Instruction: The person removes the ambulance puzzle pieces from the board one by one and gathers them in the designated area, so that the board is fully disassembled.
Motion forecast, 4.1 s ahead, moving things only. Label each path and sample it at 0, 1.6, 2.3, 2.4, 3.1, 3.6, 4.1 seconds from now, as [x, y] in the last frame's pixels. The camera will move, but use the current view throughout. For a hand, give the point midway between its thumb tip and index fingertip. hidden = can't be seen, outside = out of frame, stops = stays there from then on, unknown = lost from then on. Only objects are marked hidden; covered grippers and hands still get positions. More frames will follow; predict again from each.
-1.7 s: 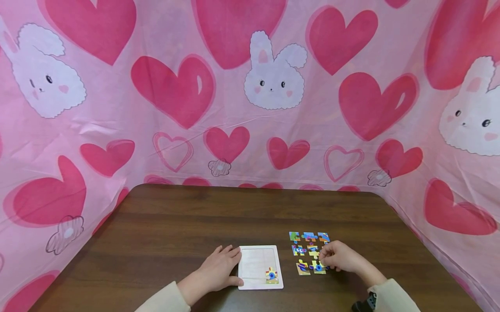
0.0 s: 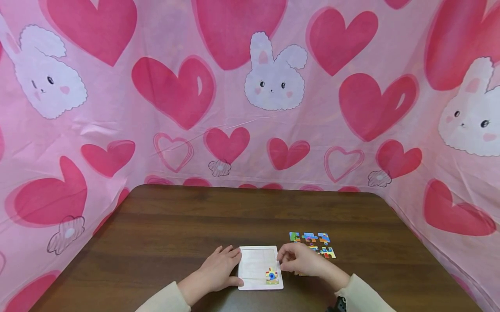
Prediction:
yellow corner puzzle piece with blue wheel: [272, 276] [272, 276] [277, 271] [280, 269] [300, 257] [321, 255] hidden
right hand: [279, 269] [276, 276] [281, 271] [285, 268] [306, 256] [329, 255] unknown

